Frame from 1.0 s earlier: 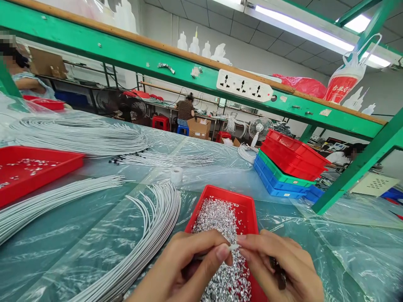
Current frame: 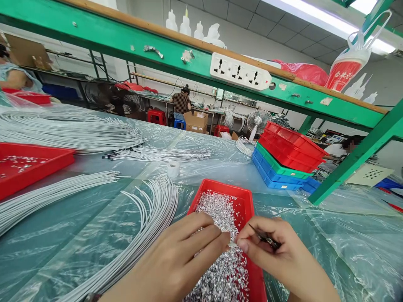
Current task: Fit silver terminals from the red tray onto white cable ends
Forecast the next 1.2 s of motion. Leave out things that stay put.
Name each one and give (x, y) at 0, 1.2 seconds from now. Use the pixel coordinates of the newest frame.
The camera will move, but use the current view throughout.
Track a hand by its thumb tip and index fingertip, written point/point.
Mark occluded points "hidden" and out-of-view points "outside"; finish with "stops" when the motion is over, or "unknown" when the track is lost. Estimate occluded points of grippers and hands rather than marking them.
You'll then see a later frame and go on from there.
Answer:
black thread snips: (266, 239) (249, 222)
right hand: (236, 243)/(240, 255) (235, 237)/(240, 238)

